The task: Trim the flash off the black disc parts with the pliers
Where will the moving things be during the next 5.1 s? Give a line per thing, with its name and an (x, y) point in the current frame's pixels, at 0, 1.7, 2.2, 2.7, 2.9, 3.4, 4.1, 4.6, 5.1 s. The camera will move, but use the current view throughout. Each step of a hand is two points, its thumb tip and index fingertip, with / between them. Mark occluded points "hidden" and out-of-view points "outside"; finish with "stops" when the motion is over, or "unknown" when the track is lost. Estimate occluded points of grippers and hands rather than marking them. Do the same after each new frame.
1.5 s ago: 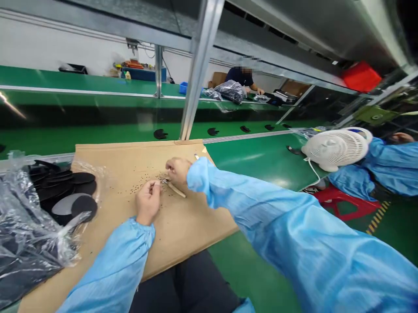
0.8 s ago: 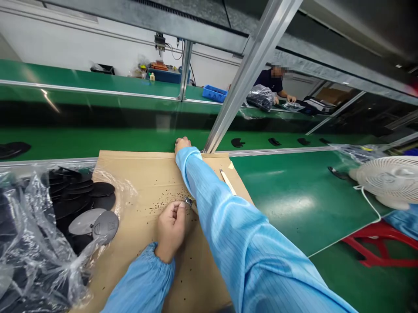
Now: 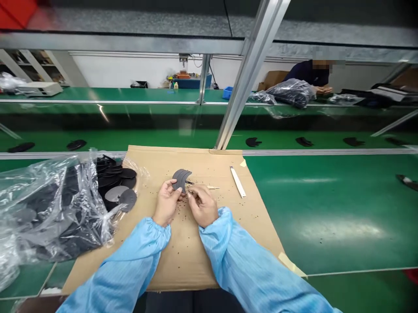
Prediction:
black crescent-shaped plastic part: (181, 179) hidden (166, 180) (166, 182) (167, 184) (170, 185) (172, 188) (174, 190) (177, 188)
black round disc: (127, 199) (142, 195) (184, 191) (185, 186) (185, 184) (184, 186) (184, 189) (185, 190) (180, 190)
right hand: (191, 194)/(188, 189) (139, 194)/(143, 192) (185, 188)/(189, 184) unknown

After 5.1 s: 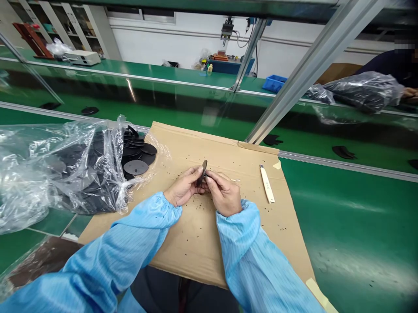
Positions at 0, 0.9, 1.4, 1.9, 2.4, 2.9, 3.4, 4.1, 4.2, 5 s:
cream-handled pliers: (229, 181) (228, 170) (215, 178) (215, 179) (223, 178) (215, 178) (206, 186) (207, 189) (207, 189) (214, 185)
black crescent-shaped plastic part: (203, 172) (192, 164) (198, 168) (199, 169) (197, 161) (192, 167) (194, 175) (195, 179) (196, 179) (202, 166)
black round disc: (202, 176) (192, 166) (198, 170) (199, 170) (199, 164) (193, 168) (195, 176) (197, 181) (197, 180) (203, 169)
left hand: (204, 169)/(205, 172) (191, 161)/(190, 164) (195, 164)/(195, 165) (197, 164)/(195, 165) (197, 163)/(191, 161) (190, 162)/(190, 161) (193, 164)/(194, 163) (194, 169)/(197, 168) (195, 169)/(197, 168) (202, 169)/(197, 160)
right hand: (208, 179)/(202, 172) (225, 171)/(223, 164) (209, 177)/(212, 170) (212, 180)/(210, 174) (212, 177)/(222, 161) (209, 181)/(210, 167) (201, 189)/(199, 176) (209, 193)/(198, 185) (207, 192)/(198, 185) (211, 177)/(209, 170)

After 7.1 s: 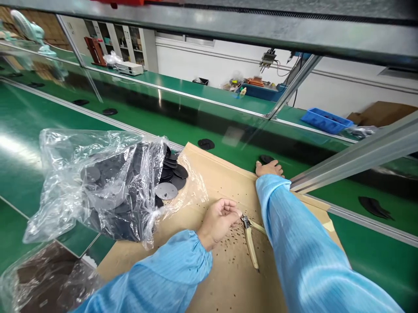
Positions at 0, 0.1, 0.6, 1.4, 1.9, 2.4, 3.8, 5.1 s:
cream-handled pliers: (250, 236) (250, 236) (250, 236) (250, 236) (248, 230) (253, 230) (256, 234) (246, 245)
black crescent-shaped plastic part: (266, 160) (262, 156) (257, 153) (259, 153) (225, 207) (226, 212) (237, 210) (234, 230)
left hand: (243, 212)/(235, 207) (243, 213)/(236, 207) (243, 213)/(236, 208) (240, 210)/(235, 206) (233, 201)/(225, 196) (230, 204)/(227, 202) (242, 210)/(229, 197) (246, 217)/(245, 217)
right hand: (257, 162)/(273, 161) (257, 161)/(267, 161) (256, 162)/(262, 159) (264, 164)/(261, 158) (239, 235)/(251, 217) (249, 236)/(252, 218) (252, 239)/(252, 223) (244, 251)/(237, 233)

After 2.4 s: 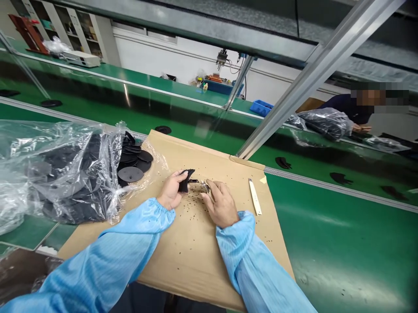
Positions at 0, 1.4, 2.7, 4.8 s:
cream-handled pliers: (206, 189) (208, 190) (199, 198) hidden
black crescent-shaped plastic part: (185, 179) (193, 175) (192, 189) hidden
black round disc: (131, 174) (131, 174) (131, 174) (196, 178)
left hand: (188, 173)/(187, 172) (195, 173)/(188, 168) (198, 178)/(199, 180) unknown
right hand: (203, 192)/(206, 180) (205, 194)/(206, 183) (198, 203)/(194, 193) (196, 181)/(197, 175)

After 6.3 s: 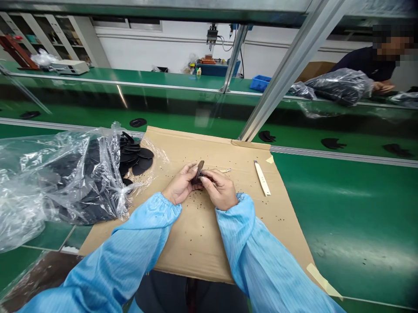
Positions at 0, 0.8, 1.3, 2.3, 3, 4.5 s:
black crescent-shaped plastic part: (199, 171) (192, 168) (192, 160) (189, 125) stops
black crescent-shaped plastic part: (266, 136) (266, 136) (266, 136) (266, 136) (267, 129) (193, 172)
black round disc: (198, 174) (195, 170) (200, 163) (189, 125) stops
left hand: (200, 167)/(199, 164) (196, 165)/(189, 158) (195, 164)/(190, 162) (196, 163)/(193, 165) (199, 165)/(195, 166) (194, 164)/(191, 161)
right hand: (203, 178)/(199, 173) (208, 172)/(201, 169) (209, 159)/(209, 163) (264, 147)/(268, 144) (264, 140)/(272, 135) (216, 181)/(214, 167)

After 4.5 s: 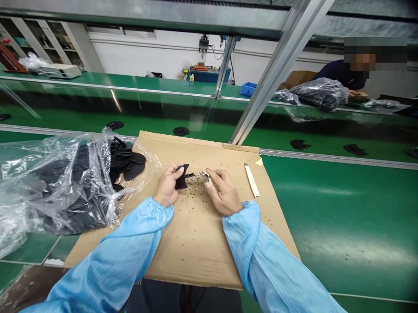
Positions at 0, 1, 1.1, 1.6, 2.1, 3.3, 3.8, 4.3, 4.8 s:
cream-handled pliers: (207, 178) (202, 182) (202, 182) (207, 179) (207, 188) (201, 194) (202, 195) (208, 184) (204, 184)
black crescent-shaped plastic part: (182, 176) (182, 177) (182, 178) (183, 177) (191, 176) (187, 185) (187, 186) (184, 185) (168, 168)
left hand: (185, 168)/(182, 165) (185, 169)/(183, 165) (185, 169)/(183, 165) (186, 169)/(183, 164) (197, 180)/(189, 166) (191, 174)/(190, 171) (192, 176)/(192, 172) (191, 174)/(190, 170) (190, 171)/(188, 169)
right hand: (207, 184)/(205, 170) (203, 187)/(202, 176) (203, 188)/(201, 176) (207, 184)/(205, 173) (201, 196)/(201, 180) (197, 200)/(195, 187) (198, 201)/(196, 189) (204, 188)/(206, 176) (192, 181)/(191, 174)

